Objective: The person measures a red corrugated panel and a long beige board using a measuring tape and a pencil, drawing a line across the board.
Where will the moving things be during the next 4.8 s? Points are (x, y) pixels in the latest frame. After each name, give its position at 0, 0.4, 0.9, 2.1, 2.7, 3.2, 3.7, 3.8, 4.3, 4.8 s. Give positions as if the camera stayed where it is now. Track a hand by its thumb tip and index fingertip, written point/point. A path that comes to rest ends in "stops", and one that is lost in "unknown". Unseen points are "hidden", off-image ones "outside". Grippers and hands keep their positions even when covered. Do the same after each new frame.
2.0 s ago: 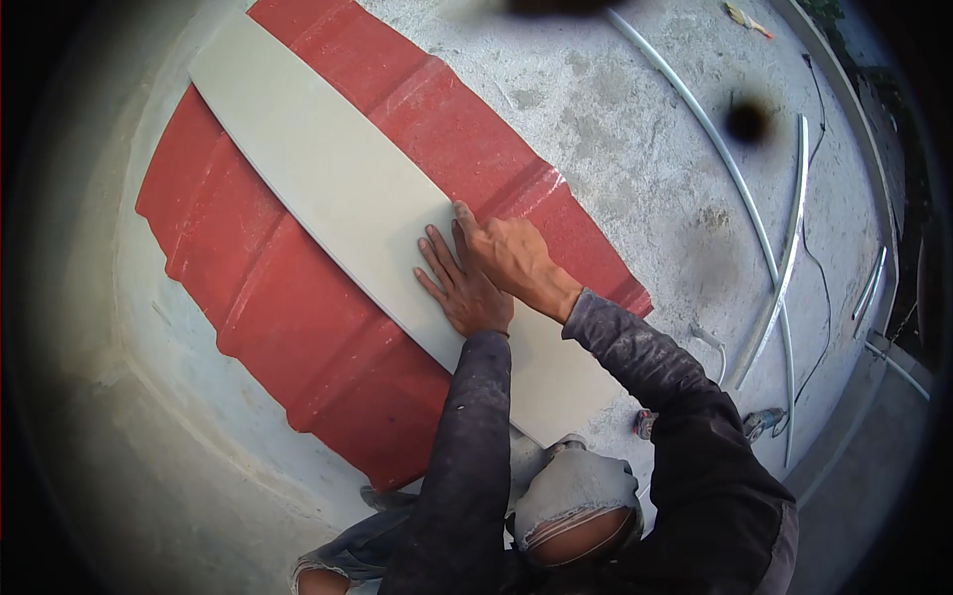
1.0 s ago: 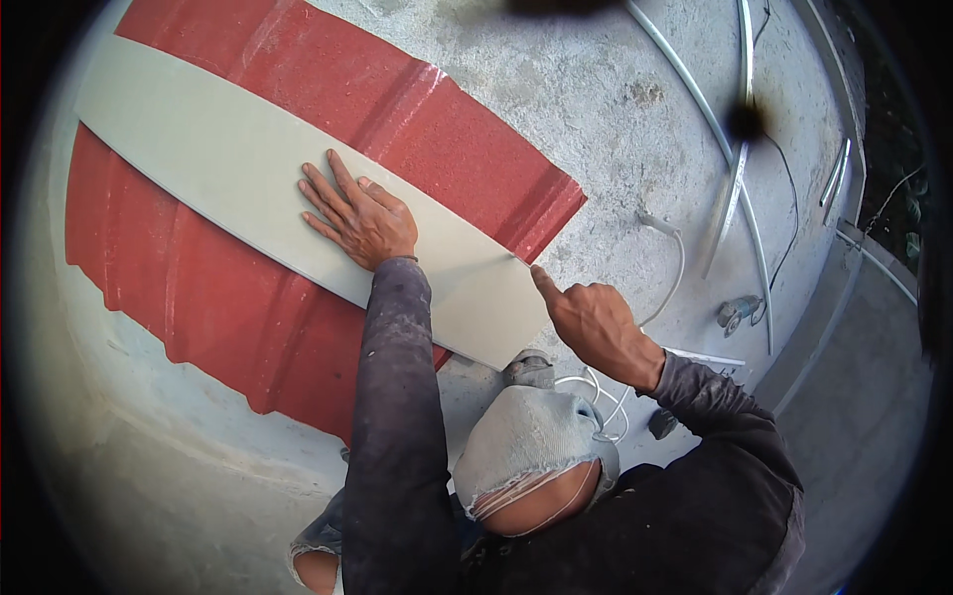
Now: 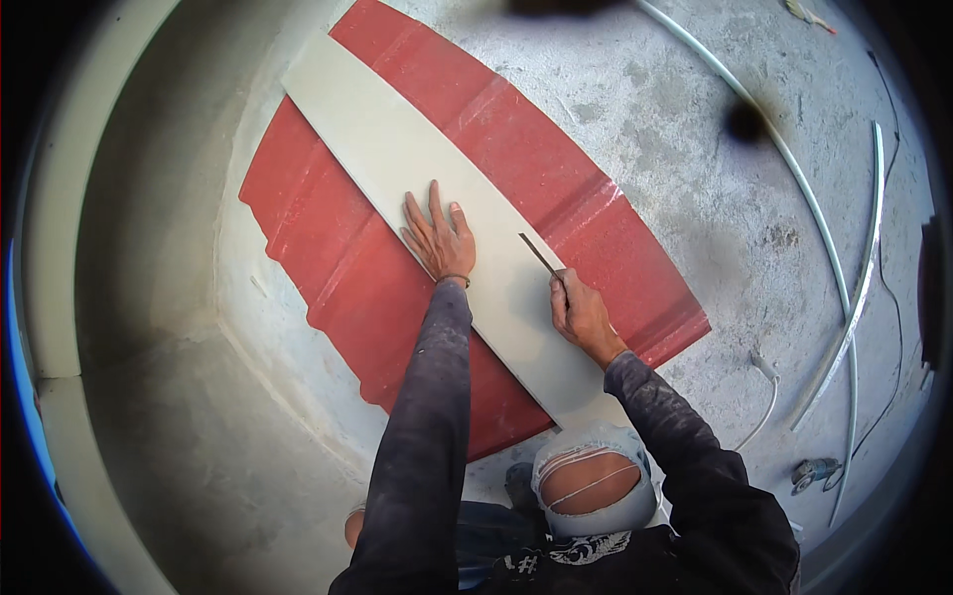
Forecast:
thin dark pencil: (546, 263) (581, 256) (583, 273) (354, 49) (340, 37) (371, 65) (363, 58) (374, 69) (400, 94) (432, 123)
left hand: (456, 204)/(436, 179) (426, 170)/(401, 149) (364, 73)/(344, 65) (363, 69)/(349, 59) (363, 74)/(353, 65) (364, 76)/(346, 63) (360, 78)/(345, 62) stops
right hand: (557, 280)/(559, 274) (579, 270)/(578, 279) (582, 282)/(581, 282) (362, 59)/(355, 43) (344, 42)/(348, 38) (375, 71)/(381, 63) (366, 65)/(374, 58) (376, 76)/(385, 67) (406, 101)/(411, 94) (436, 132)/(445, 118)

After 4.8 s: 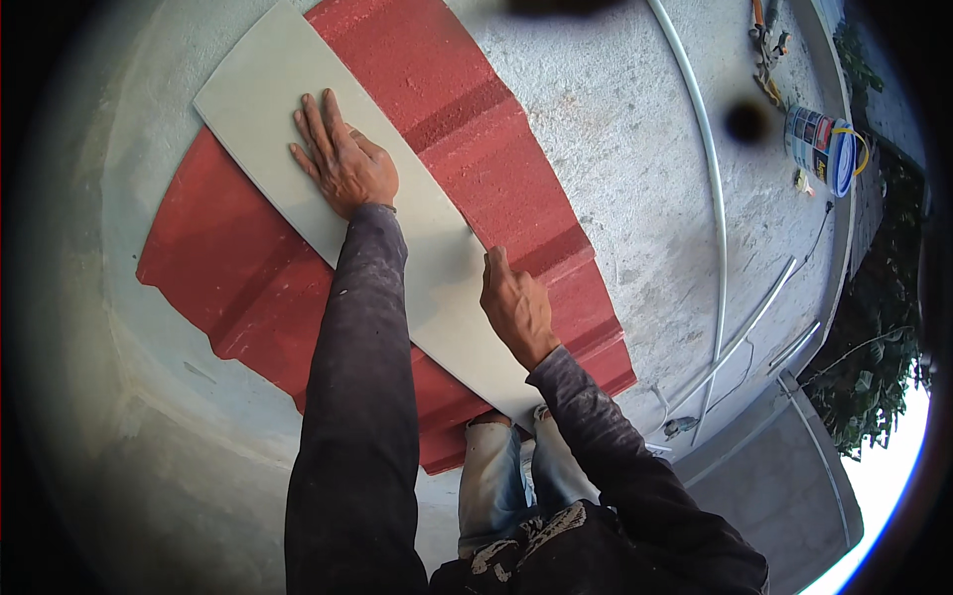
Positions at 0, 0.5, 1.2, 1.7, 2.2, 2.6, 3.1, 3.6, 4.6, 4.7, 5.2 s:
long beige board: (405, 250) (405, 250) (405, 250) (405, 250) (405, 250) (405, 250) (405, 250) (405, 250) (405, 250) (449, 283) (462, 307)
thin dark pencil: (482, 247) (512, 285) (534, 322) (552, 349) (569, 370) (574, 388) (573, 384) (590, 406) (604, 385) (609, 387) (612, 394)
left hand: (351, 130)/(334, 87) (351, 126)/(334, 85) (348, 120)/(330, 80) (342, 117)/(327, 82) (342, 115)/(329, 80) (324, 109)/(311, 74) unknown
right hand: (496, 272)/(499, 245) (519, 300)/(522, 284) (541, 345)/(545, 333) (555, 365)/(558, 353) (574, 394)/(577, 377) (580, 412)/(583, 403) (581, 404)/(582, 395) (595, 423)/(597, 412) (598, 391)/(595, 389) (599, 391)/(597, 390) (592, 397)/(597, 400)

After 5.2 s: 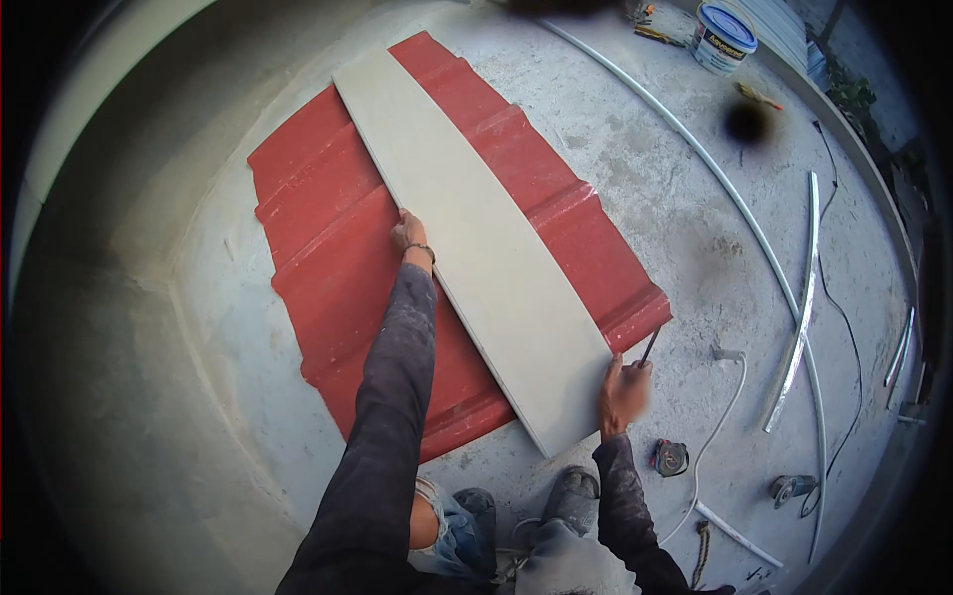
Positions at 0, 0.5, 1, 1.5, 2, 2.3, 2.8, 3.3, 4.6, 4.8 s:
long beige board: (454, 208) (406, 239) (392, 250) (402, 245) (401, 243) (402, 242) (396, 276) (412, 275) (414, 248) (411, 245)
thin dark pencil: (649, 348) (581, 414) (563, 421) (560, 421) (562, 416) (562, 417) (559, 406) (591, 402) stops
left hand: (399, 198)/(414, 218) (353, 246)/(363, 263) (350, 254)/(358, 271) (355, 249)/(364, 266) (356, 246)/(367, 261) (354, 245)/(365, 260) (347, 236)/(349, 257) (358, 239)/(359, 261) (362, 242)/(369, 257) (359, 241)/(368, 255)
right hand: (618, 354)/(630, 368) (557, 417)/(569, 430) (538, 423)/(550, 436) (537, 423)/(545, 434) (538, 421)/(549, 432) (540, 420)/(549, 432) (540, 419)/(553, 430) (563, 413)/(574, 426) stops

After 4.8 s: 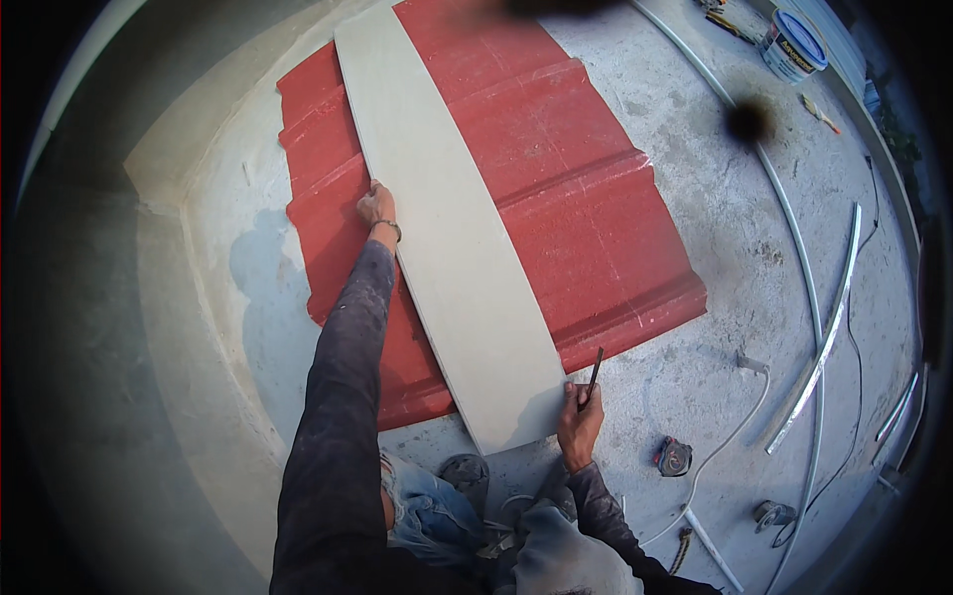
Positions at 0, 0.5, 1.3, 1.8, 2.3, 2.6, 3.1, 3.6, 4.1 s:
long beige board: (426, 187) (428, 190) (434, 189) (420, 209) (428, 193) (419, 155) stops
thin dark pencil: (594, 375) (596, 380) (599, 380) (593, 375) (594, 384) (603, 381) (608, 389) (572, 165) (402, 7)
right hand: (572, 383)/(579, 399) (573, 383)/(580, 400) (576, 384)/(584, 402) (568, 383)/(577, 401) (571, 390)/(583, 406) (576, 391)/(593, 406) (576, 400)/(600, 408) (571, 174)/(577, 157) (407, 14)/(408, 6)

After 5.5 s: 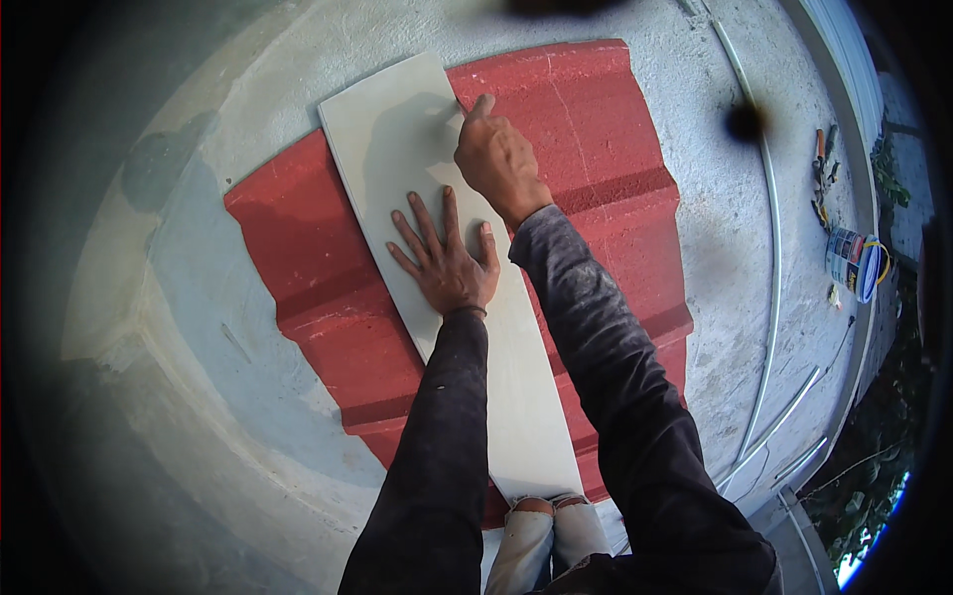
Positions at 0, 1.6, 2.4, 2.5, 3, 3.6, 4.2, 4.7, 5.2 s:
thin dark pencil: (465, 110) (510, 256) (524, 295) (529, 300) (548, 376) (542, 371) (546, 410) (558, 436) (566, 457)
right hand: (473, 134)/(484, 119) (517, 279)/(527, 266) (531, 326)/(538, 307) (534, 331)/(540, 311) (551, 393)/(558, 371) (549, 406)/(555, 389) (552, 437)/(556, 420) (564, 457)/(567, 442) (564, 472)/(571, 458)

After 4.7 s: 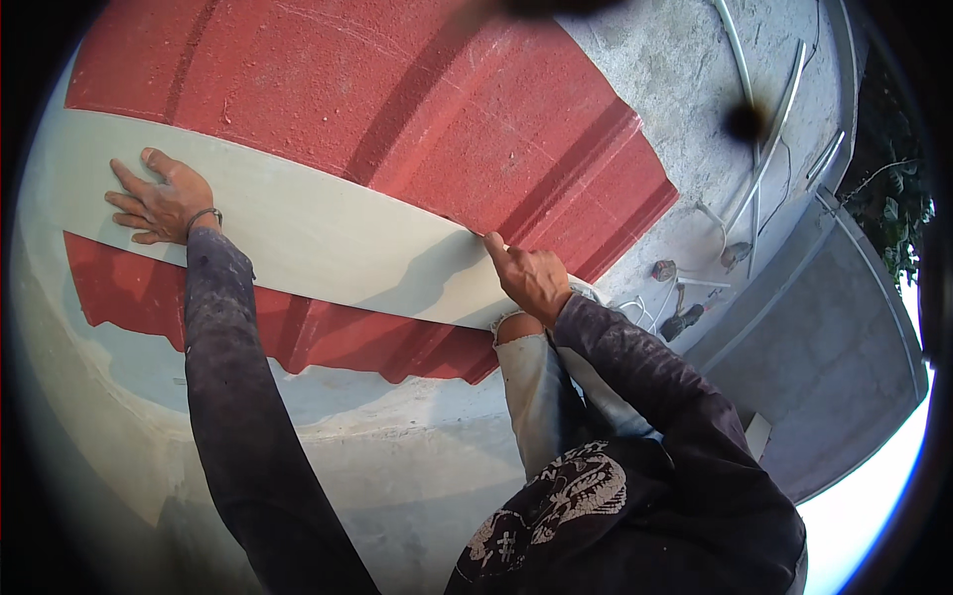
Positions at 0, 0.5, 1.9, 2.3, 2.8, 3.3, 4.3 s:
thin dark pencil: (479, 235) (508, 253) (538, 273) (563, 270) (526, 251) (529, 246) (557, 259)
right hand: (505, 256)/(497, 236) (518, 274)/(515, 252) (559, 301)/(560, 291) (573, 293)/(574, 277) (548, 272)/(544, 258) (544, 262)/(544, 253) (573, 275)/(570, 265)

